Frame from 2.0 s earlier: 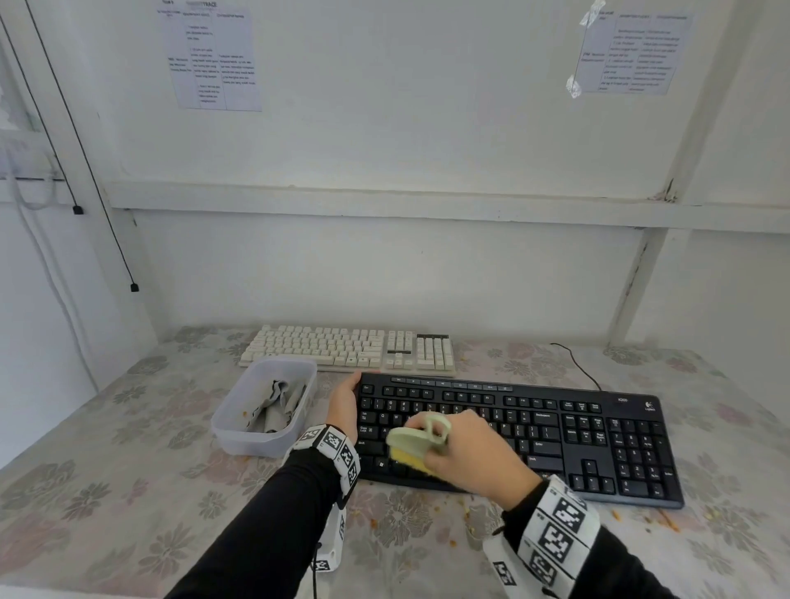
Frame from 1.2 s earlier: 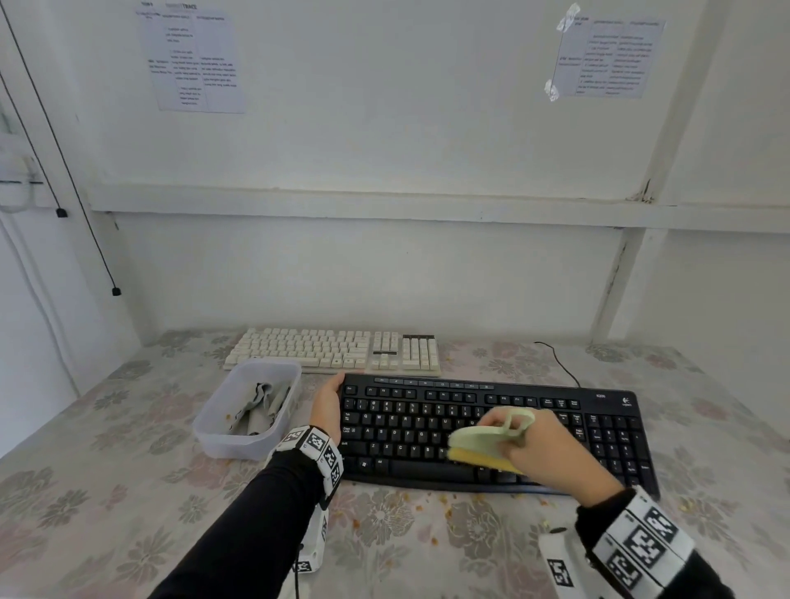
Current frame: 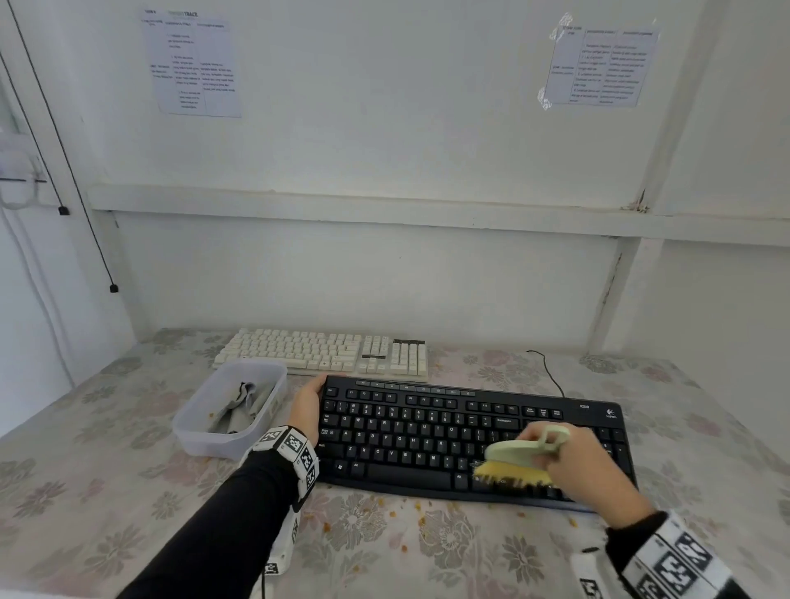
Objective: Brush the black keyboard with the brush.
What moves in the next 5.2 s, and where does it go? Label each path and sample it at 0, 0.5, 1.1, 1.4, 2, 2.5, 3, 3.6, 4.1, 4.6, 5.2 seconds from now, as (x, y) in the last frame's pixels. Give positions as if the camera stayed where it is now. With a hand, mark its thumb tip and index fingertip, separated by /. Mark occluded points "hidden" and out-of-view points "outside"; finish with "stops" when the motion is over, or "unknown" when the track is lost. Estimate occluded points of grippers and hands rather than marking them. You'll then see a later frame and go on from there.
pale green brush with yellow bristles: (520, 459) (476, 460) (592, 468) (456, 438) (414, 441) (505, 448) (579, 454) (523, 427) (361, 474) (377, 464) (403, 467)
right hand: (545, 457)/(518, 454) (489, 458)/(468, 459) (616, 463)/(592, 461) (479, 444)/(448, 436) (439, 442)/(404, 443) (536, 443)/(507, 450) (610, 455)/(582, 454) (541, 432)/(521, 427) (385, 473)/(355, 460) (396, 462)/(369, 456) (429, 462)/(404, 458)

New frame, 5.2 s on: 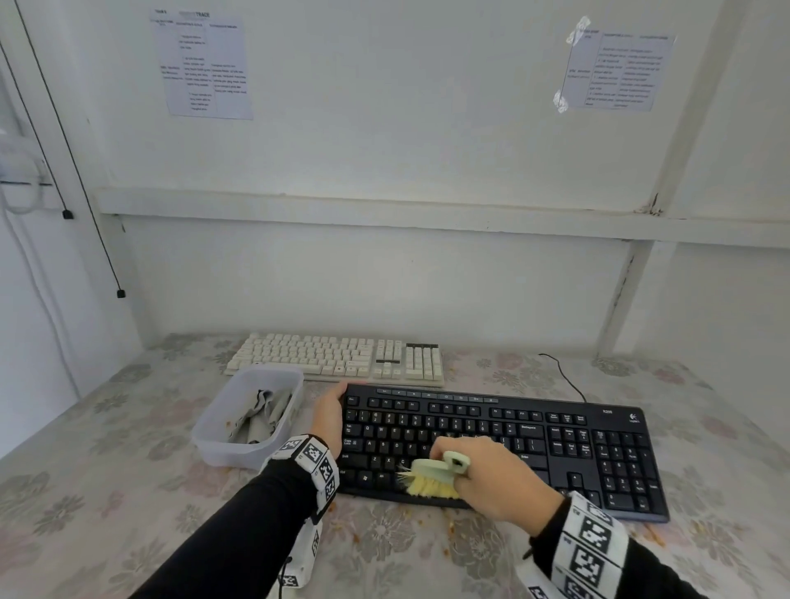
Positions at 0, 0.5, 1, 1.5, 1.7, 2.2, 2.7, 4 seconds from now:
pale green brush with yellow bristles: (434, 477) (380, 441) (401, 410) (411, 407) (371, 393) (373, 391) (443, 403) (639, 419)
right hand: (461, 472)/(434, 467) (394, 440)/(369, 437) (410, 411)/(393, 405) (395, 387)/(403, 402) (374, 387)/(362, 378) (397, 391)/(369, 387) (461, 401)/(446, 403) (670, 426)/(657, 421)

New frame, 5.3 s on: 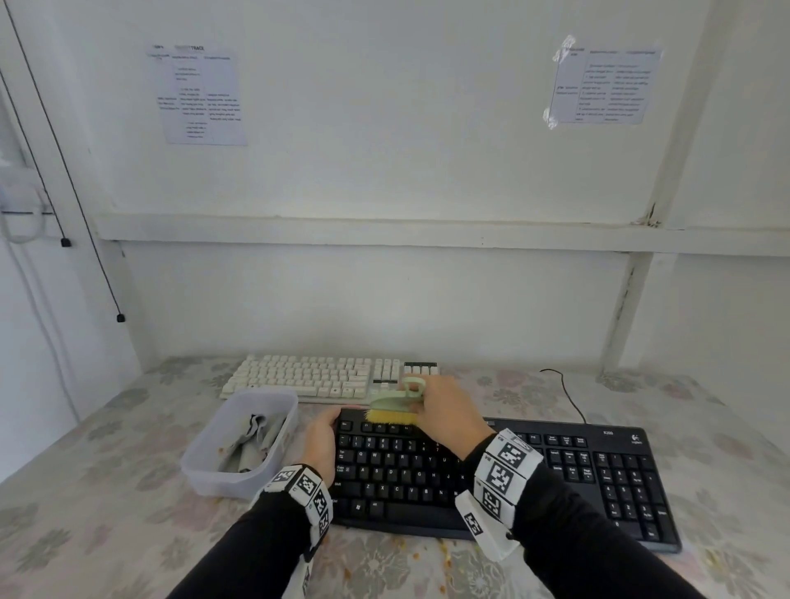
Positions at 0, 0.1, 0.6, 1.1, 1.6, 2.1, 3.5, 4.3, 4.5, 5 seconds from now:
pale green brush with yellow bristles: (396, 406) (408, 407) (482, 412) (563, 421) (636, 410) (397, 384) (531, 411) (584, 388) (477, 394) (375, 422)
right hand: (417, 405)/(393, 392) (428, 407)/(407, 397) (504, 414)/(491, 410) (592, 428)/(572, 420) (666, 418)/(651, 410) (409, 381)/(403, 371) (552, 411)/(539, 399) (616, 395)/(589, 379) (487, 401)/(473, 396) (394, 421)/(376, 416)

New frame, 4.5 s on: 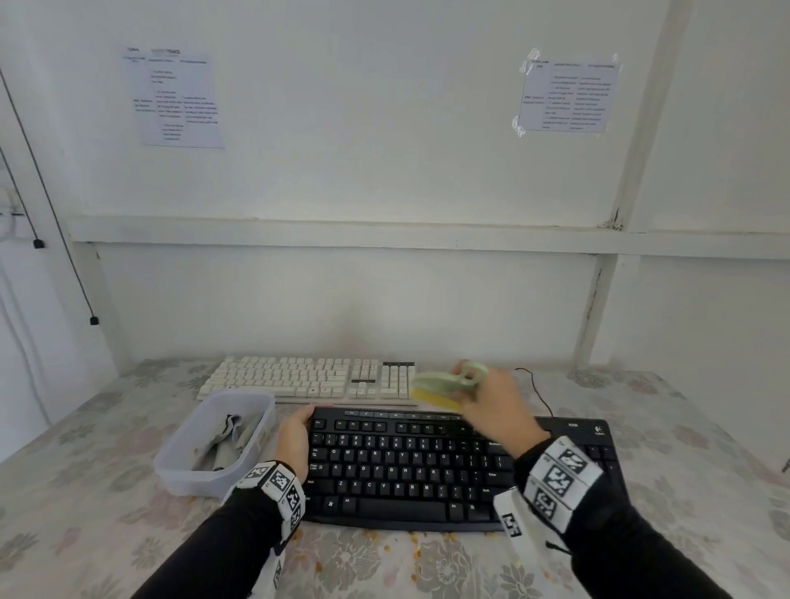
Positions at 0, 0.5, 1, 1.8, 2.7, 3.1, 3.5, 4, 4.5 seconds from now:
pale green brush with yellow bristles: (444, 388) (346, 417) (427, 423) (602, 430) (336, 435) (373, 436) (457, 444) (572, 443) (612, 426)
right hand: (454, 395)/(440, 390) (365, 416)/(347, 412) (448, 420)/(435, 421) (634, 438)/(615, 428) (354, 428)/(337, 422) (394, 432)/(385, 432) (478, 441)/(470, 447) (596, 445)/(588, 438) (645, 437)/(624, 423)

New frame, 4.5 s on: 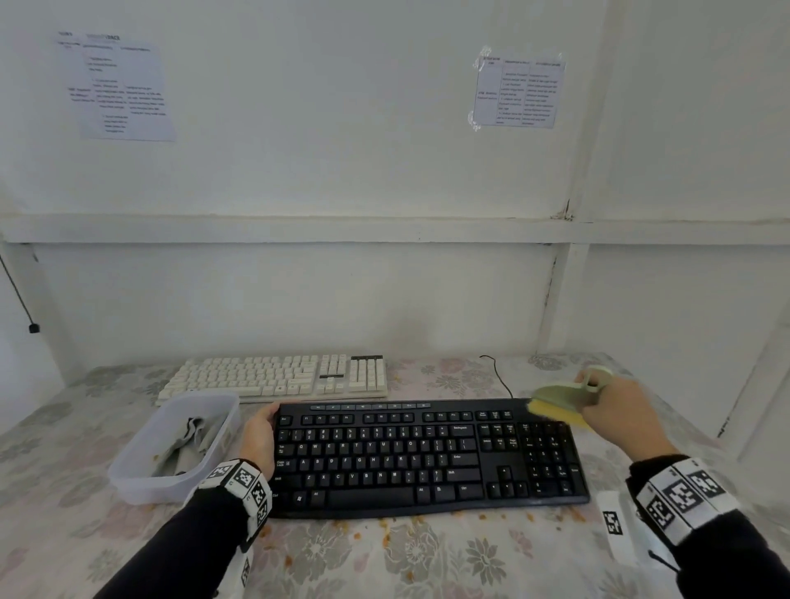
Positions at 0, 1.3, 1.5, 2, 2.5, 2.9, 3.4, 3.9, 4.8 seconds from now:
pale green brush with yellow bristles: (564, 401) (450, 441) (521, 437) (484, 404) (309, 454) (374, 454) (533, 446) (500, 415) (377, 471)
right hand: (593, 410)/(574, 398) (467, 439)/(461, 434) (539, 435)/(530, 430) (482, 405)/(488, 401) (326, 442)/(313, 434) (400, 439)/(383, 443) (555, 438)/(556, 442) (522, 419)/(509, 408) (402, 460)/(390, 469)

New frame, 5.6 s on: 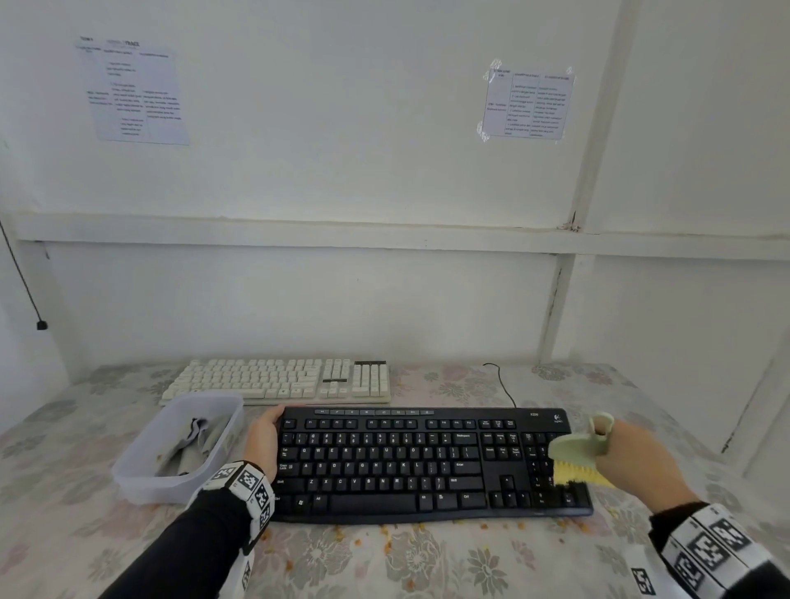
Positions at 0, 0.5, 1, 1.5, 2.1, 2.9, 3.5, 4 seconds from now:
pale green brush with yellow bristles: (581, 455) (353, 469) (303, 489) (410, 493) (611, 458) (503, 419) (497, 419) (518, 501)
right hand: (608, 454)/(601, 450) (374, 464)/(366, 466) (326, 481)/(314, 480) (437, 478)/(433, 487) (626, 453)/(631, 450) (509, 411)/(519, 432) (499, 415)/(507, 416) (523, 474)/(531, 483)

